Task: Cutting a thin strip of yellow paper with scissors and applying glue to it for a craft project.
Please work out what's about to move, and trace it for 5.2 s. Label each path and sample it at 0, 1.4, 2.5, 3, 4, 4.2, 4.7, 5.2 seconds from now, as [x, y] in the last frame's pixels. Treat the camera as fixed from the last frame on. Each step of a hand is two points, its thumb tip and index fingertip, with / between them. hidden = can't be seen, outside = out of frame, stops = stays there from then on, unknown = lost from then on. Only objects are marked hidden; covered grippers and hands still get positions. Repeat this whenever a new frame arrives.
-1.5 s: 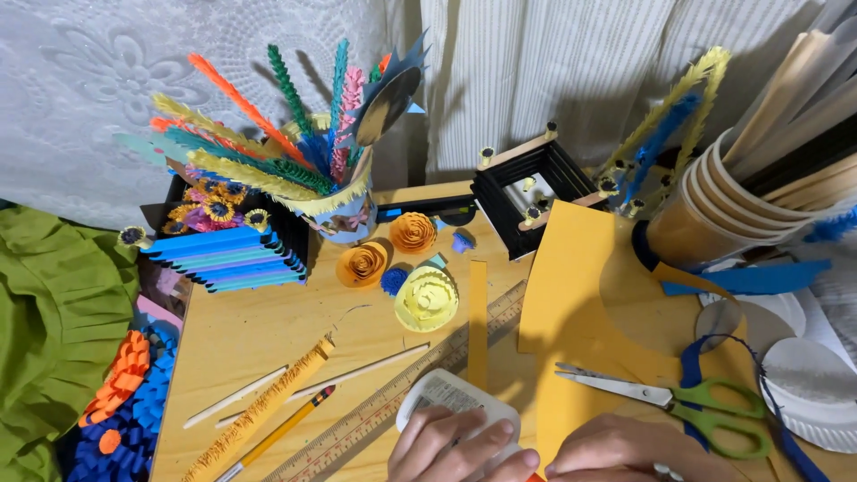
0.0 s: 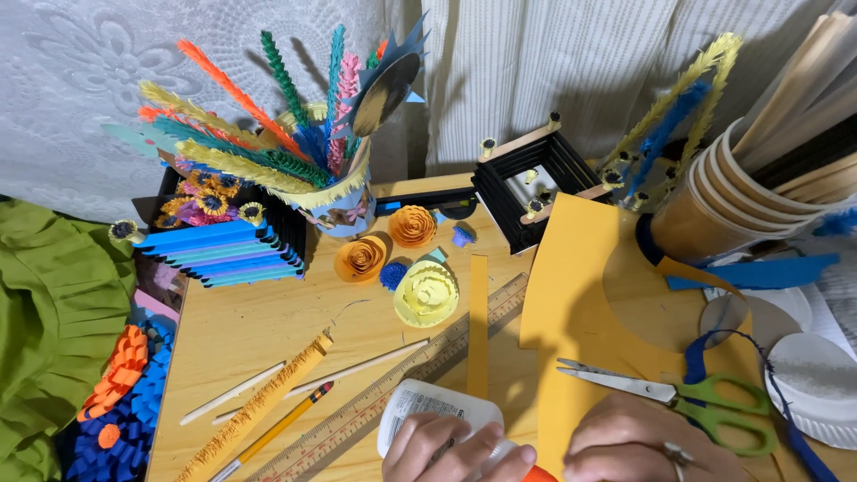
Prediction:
white glue bottle with orange cap: [445, 426] [452, 432] [450, 432] [463, 430] [587, 318] [602, 293] [569, 359] [561, 363]
left hand: [518, 450]/[536, 447] [520, 441]/[529, 449] [529, 461]/[538, 450] [518, 458]/[519, 446] [469, 415]/[482, 389] [476, 394]/[474, 373] [484, 414]/[479, 410] [491, 419]/[482, 410]
right hand: [604, 453]/[557, 466] [544, 470]/[529, 460] [574, 467]/outside [566, 437]/[568, 444] [595, 365]/[571, 319] [597, 336]/[596, 288] [564, 404]/[565, 356] [554, 406]/[551, 360]

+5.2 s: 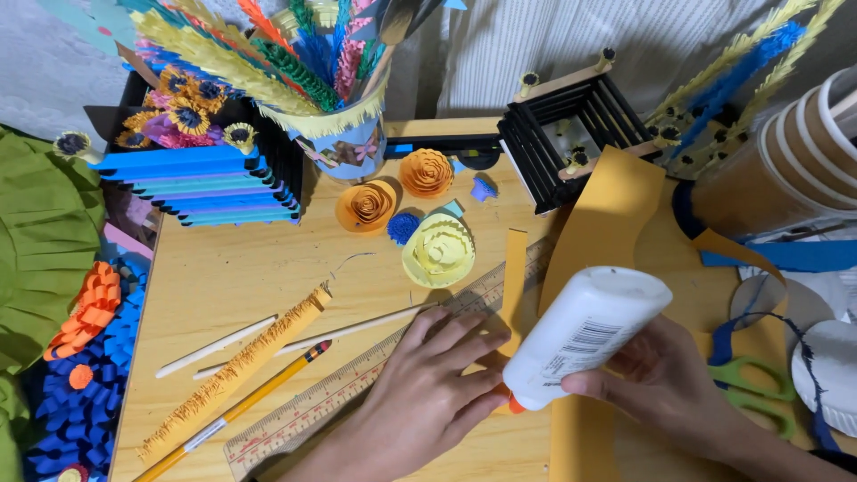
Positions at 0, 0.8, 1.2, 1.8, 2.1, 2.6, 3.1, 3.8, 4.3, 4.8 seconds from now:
white glue bottle with orange cap: [584, 337] [585, 349] [589, 358] [632, 393] [644, 390] [593, 359] [580, 339] [601, 305] [606, 298] [593, 319]
left hand: [510, 395]/[499, 383] [510, 398]/[502, 381] [509, 396]/[501, 378] [510, 401]/[504, 383] [514, 404]/[507, 381] [515, 401]/[506, 381] [517, 400]/[507, 386] [542, 409]/[516, 394] [528, 395]/[537, 404] [514, 390]/[508, 364]
right hand: [573, 382]/[572, 333] [570, 395]/[567, 349] [568, 408]/[570, 371] [573, 447]/[572, 378] [603, 413]/[581, 352] [579, 412]/[584, 337] [569, 383]/[572, 319] [589, 338]/[574, 295] [608, 331]/[593, 284] [585, 355]/[580, 298]

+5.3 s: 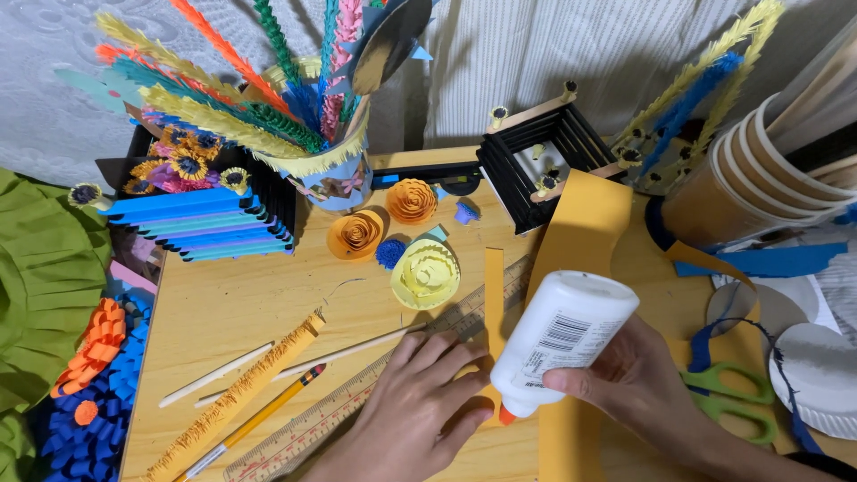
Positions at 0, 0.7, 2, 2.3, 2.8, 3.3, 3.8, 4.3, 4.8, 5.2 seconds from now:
white glue bottle with orange cap: [562, 341] [562, 350] [568, 332] [575, 325] [576, 322] [581, 313] [591, 295] [597, 282] [695, 283] [543, 226]
thin plain yellow paper strip: [494, 335] [494, 335] [492, 349] [493, 359] [492, 382] [496, 398] [501, 408] [501, 413] [500, 414] [496, 393]
left hand: [490, 405]/[486, 385] [490, 405]/[486, 385] [490, 425]/[485, 400] [489, 434]/[481, 413] [492, 448]/[480, 433] [493, 444]/[482, 452] [508, 455]/[486, 456] [497, 459]/[488, 460] [504, 467]/[490, 450] [490, 452]/[484, 434]
right hand: [553, 378]/[549, 317] [551, 390]/[548, 334] [558, 373]/[565, 304] [561, 366]/[568, 301] [564, 360]/[570, 302] [566, 352]/[576, 301] [573, 333]/[586, 290] [575, 322]/[590, 278] [628, 307]/[658, 252] [535, 232]/[505, 240]

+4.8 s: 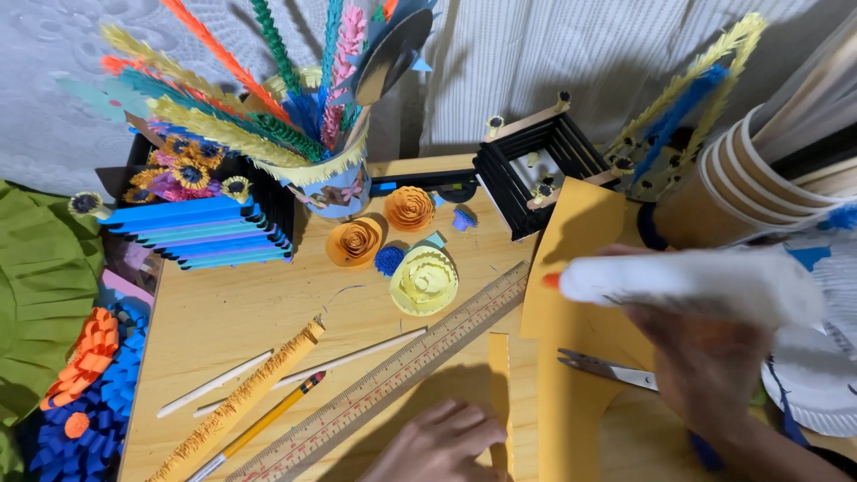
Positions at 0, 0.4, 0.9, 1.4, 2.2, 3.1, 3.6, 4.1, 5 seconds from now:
white glue bottle with orange cap: [690, 285] [543, 230] [483, 210] stops
thin plain yellow paper strip: [501, 418] [497, 395] [495, 394] [485, 382] stops
left hand: [505, 470]/[491, 454] [493, 454]/[486, 437] [491, 456]/[491, 439] [486, 437]/[478, 429] [496, 456]/[479, 422] [499, 458]/[481, 424] [500, 457]/[481, 425] [478, 432]/[475, 432] [475, 429]/[476, 411]
right hand: [625, 309]/[653, 256] [533, 237]/[506, 245] [499, 226]/[493, 237] [577, 404]/[505, 401] [593, 477]/[549, 477] [847, 307]/[793, 269] unknown

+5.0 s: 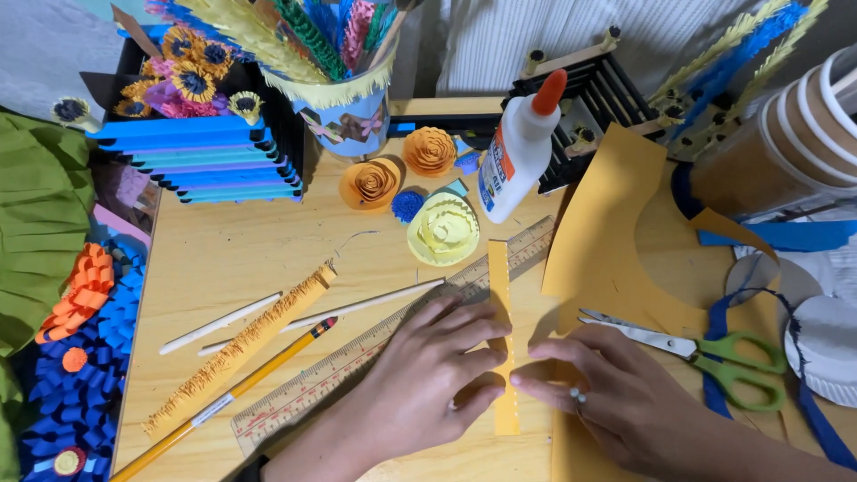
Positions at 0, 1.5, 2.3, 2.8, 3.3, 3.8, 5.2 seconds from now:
thin plain yellow paper strip: [502, 336] [508, 385] [508, 386] [507, 387] [506, 387] [507, 387] [508, 372]
left hand: [497, 382]/[499, 365] [501, 378]/[496, 349] [486, 351]/[488, 302] [484, 350]/[489, 303] [484, 350]/[489, 303] [484, 350]/[488, 303] [464, 366]/[481, 353]
right hand: [575, 386]/[520, 384] [617, 323]/[529, 308] [580, 307]/[504, 283] [567, 308]/[505, 300] [573, 342]/[511, 336] [564, 412]/[524, 408] [556, 301]/[499, 252]

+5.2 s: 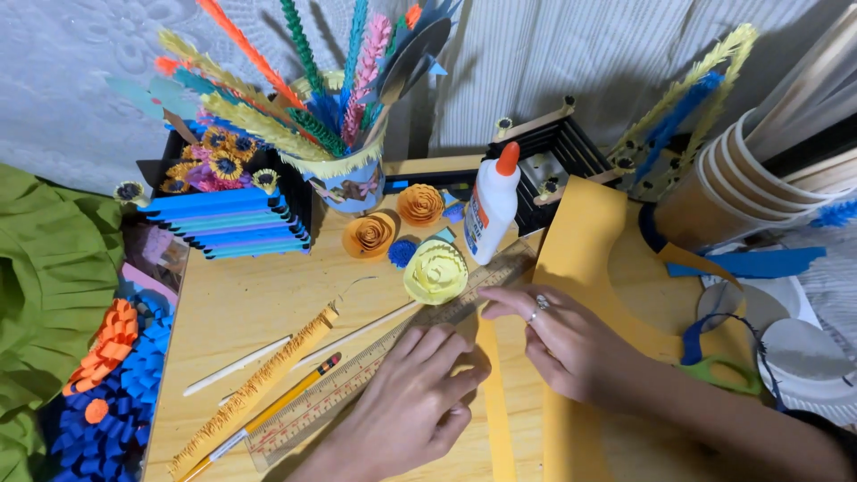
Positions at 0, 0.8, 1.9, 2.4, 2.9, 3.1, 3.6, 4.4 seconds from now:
thin plain yellow paper strip: [495, 402] [504, 392] [480, 397] [476, 395] [479, 395] [479, 395] [479, 402] [484, 401]
left hand: [456, 398]/[471, 385] [455, 394]/[479, 363] [458, 369]/[466, 351] [450, 365]/[468, 341] [458, 369]/[473, 337] [474, 363]/[473, 338] [472, 373]/[471, 346] [472, 370]/[468, 334]
right hand: [538, 335]/[481, 292] [554, 308]/[502, 257] [589, 358]/[526, 339] unknown

